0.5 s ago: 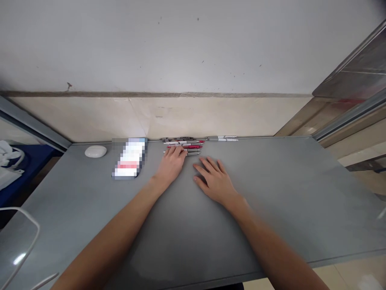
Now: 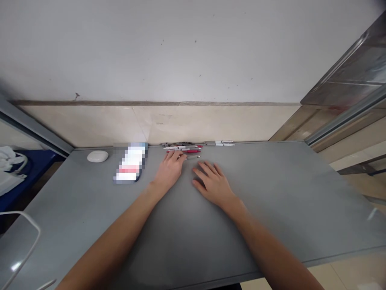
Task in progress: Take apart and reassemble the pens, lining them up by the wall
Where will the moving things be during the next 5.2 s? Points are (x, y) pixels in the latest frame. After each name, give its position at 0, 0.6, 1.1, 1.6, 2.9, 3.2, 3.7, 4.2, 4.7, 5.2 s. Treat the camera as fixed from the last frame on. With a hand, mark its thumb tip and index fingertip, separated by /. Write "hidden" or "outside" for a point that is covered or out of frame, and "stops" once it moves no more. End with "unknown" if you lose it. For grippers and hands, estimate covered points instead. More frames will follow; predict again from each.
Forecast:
white and gray pen: (183, 159) (191, 174) (195, 176) (195, 178) (200, 177) (200, 172) (200, 172) (199, 177) stops
left hand: (182, 160)/(187, 159) (192, 172)/(195, 169) (198, 174)/(199, 179) (198, 175)/(202, 182) (200, 181)/(201, 191) (200, 180)/(200, 178) (200, 179)/(198, 178) (197, 179)/(199, 188) stops
right hand: (195, 181)/(193, 170) (200, 157)/(196, 155) (202, 157)/(203, 156) (203, 159)/(202, 158) (206, 162)/(208, 162) (207, 161)/(211, 160) (209, 160)/(213, 161) (208, 162)/(213, 164) (207, 161)/(211, 162) (208, 161)/(211, 161)

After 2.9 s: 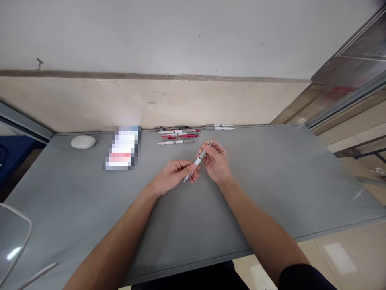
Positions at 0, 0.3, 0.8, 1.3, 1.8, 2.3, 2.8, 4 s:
left hand: (198, 166)/(199, 176) (198, 166)/(197, 164) (197, 164)/(196, 163) (195, 165)/(197, 174) stops

